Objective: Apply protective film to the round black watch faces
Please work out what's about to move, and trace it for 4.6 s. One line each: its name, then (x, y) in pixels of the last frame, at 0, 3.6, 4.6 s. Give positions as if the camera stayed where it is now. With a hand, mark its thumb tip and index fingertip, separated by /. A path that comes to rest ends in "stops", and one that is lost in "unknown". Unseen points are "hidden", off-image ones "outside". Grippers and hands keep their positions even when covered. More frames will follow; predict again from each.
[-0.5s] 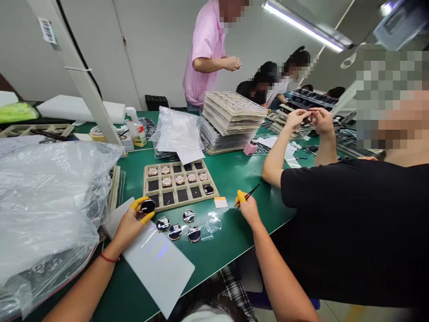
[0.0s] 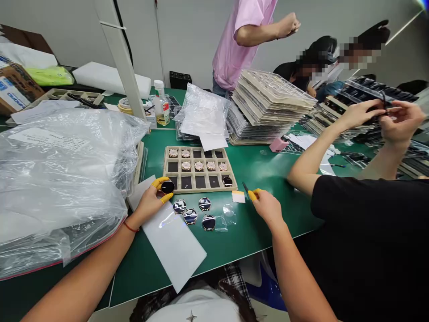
round black watch face: (167, 187) hidden (139, 225)
large clear plastic bag with stacked trays: (64, 183) outside outside
stack of translucent film sheets: (169, 234) (169, 234) (149, 242)
left hand: (172, 194)/(169, 180) outside (142, 228)/(131, 215)
right hand: (253, 196)/(252, 197) (47, 173)/(59, 169) (164, 255)/(163, 225)

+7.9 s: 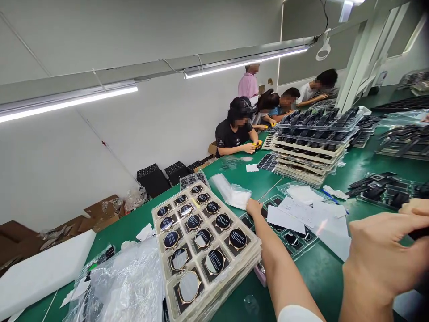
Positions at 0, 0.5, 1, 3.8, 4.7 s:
small clear bag of white wipes: hidden (276, 204) hidden hidden outside

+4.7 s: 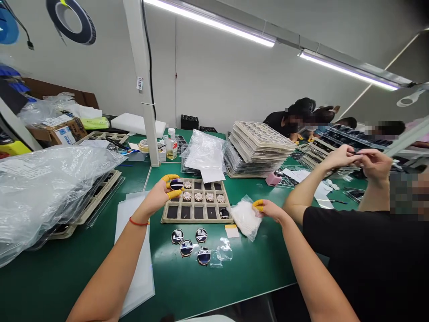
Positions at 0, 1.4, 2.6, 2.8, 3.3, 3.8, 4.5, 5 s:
round black watch face: (176, 184) (187, 215) (189, 216) (191, 218) (187, 221) (188, 223) (186, 236) (191, 230)
small clear bag of white wipes: (245, 217) (249, 219) (245, 203) stops
small folded white wipe: hidden hidden (260, 208) (257, 205) (251, 223) (233, 213) (190, 240) (209, 228)
left hand: (184, 190)/(180, 178) (190, 225)/(189, 210) (194, 226)/(193, 212) (196, 229)/(195, 213) (192, 230)/(190, 216) (193, 233)/(191, 217) (193, 241)/(196, 226) (196, 238)/(194, 222)
right hand: (255, 210)/(252, 209) (260, 218)/(258, 219) (270, 206)/(267, 205) (265, 203)/(265, 201) (253, 223)/(251, 220) (233, 211)/(231, 208) (191, 234)/(184, 235) (202, 227)/(198, 226)

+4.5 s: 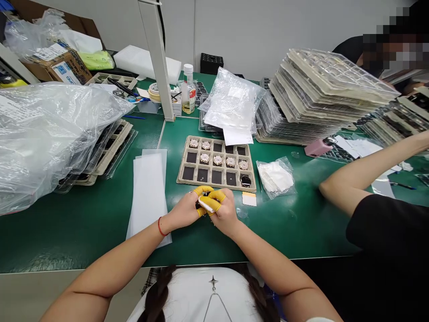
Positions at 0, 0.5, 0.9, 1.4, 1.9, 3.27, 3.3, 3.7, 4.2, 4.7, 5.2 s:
round black watch face: (201, 201) (207, 196) (190, 177) (147, 177) (147, 226) (158, 192) (158, 192) (159, 192) (158, 193) (175, 223) (190, 232)
black tweezers: hidden hidden hidden (260, 171) (264, 173) (165, 205) (166, 205) (171, 202) (170, 208) (216, 222) (235, 232)
small folded white wipe: (206, 205) (228, 197) (248, 198) (239, 217) stops
small clear protective film piece: hidden hidden hidden hidden hidden hidden hidden hidden (146, 221) (175, 239) (193, 247)
left hand: (209, 207)/(213, 193) (213, 206)/(211, 188) (200, 186)/(191, 170) (158, 184)/(148, 168) (148, 231)/(151, 217) (160, 200)/(163, 187) (160, 200)/(163, 187) (160, 200)/(163, 187) (159, 199)/(163, 188) (179, 236)/(181, 212) (194, 245)/(195, 219)
right hand: (208, 201)/(200, 201) (221, 196)/(216, 195) (240, 198)/(236, 196) (260, 182)/(264, 183) (260, 174)/(266, 173) (157, 209)/(162, 206) (157, 208)/(162, 206) (160, 206)/(166, 205) (158, 214)/(163, 217) (203, 222)/(204, 225) (223, 235)/(224, 236)

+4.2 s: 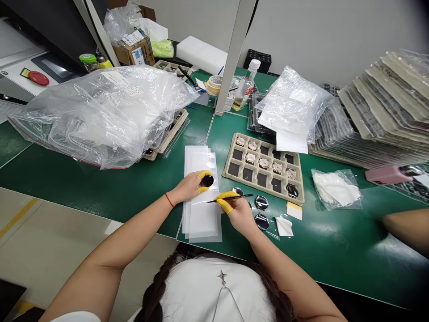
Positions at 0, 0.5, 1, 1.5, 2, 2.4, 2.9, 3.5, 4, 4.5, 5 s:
round black watch face: (207, 181) (239, 213) (257, 226) (247, 220) (255, 218) (262, 229) (261, 231) (260, 233) (261, 235) (262, 237) (262, 238)
black tweezers: (230, 198) (316, 226) (339, 242) (358, 253) (354, 246) (335, 241) (328, 234) (325, 234) (324, 234) stops
small clear protective film piece: (203, 204) (253, 229) (271, 241) (281, 247) (283, 238) (267, 237) (262, 235) (261, 237) (261, 238) stops
left hand: (208, 187)/(212, 177) (242, 227)/(246, 204) (262, 240)/(264, 216) (260, 217)/(251, 213) (255, 216)/(255, 207) (267, 245)/(270, 219) (263, 247)/(269, 221) (262, 249)/(269, 223) (264, 252)/(271, 226) (266, 252)/(272, 227) (267, 252)/(273, 229)
right hand: (217, 201)/(217, 204) (292, 222)/(284, 224) (314, 241)/(306, 241) (336, 247)/(324, 245) (326, 238)/(320, 242) (307, 236)/(302, 242) (303, 231)/(300, 237) (300, 229)/(297, 233) (300, 229)/(296, 235) (299, 229)/(295, 235) (295, 230)/(292, 237)

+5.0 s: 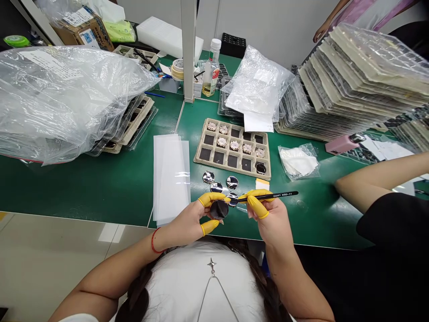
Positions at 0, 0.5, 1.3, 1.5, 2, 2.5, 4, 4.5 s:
round black watch face: (219, 210) (207, 207) (212, 209) (210, 211) (212, 214) (211, 218) (211, 217) (215, 219)
black tweezers: (264, 197) (280, 194) (289, 193) stops
small clear protective film piece: (219, 212) (207, 207) (212, 209) (210, 211) (212, 215) (211, 219) stops
white and yellow scraper card: (262, 184) (262, 184) (247, 195) (217, 210) (223, 208) (222, 210) (213, 206) (213, 228)
left hand: (222, 222)/(228, 200) (205, 214)/(212, 199) (209, 215)/(212, 196) (209, 217)/(211, 197) (209, 219)/(212, 200) (209, 223)/(214, 204) (208, 221)/(215, 203) (211, 223)/(220, 210)
right hand: (247, 198)/(246, 205) (285, 203)/(281, 199) (247, 197)/(245, 194) (220, 213)/(217, 210) (226, 208)/(228, 217) (225, 210)/(227, 218) (215, 207)/(212, 207) (217, 232)/(208, 228)

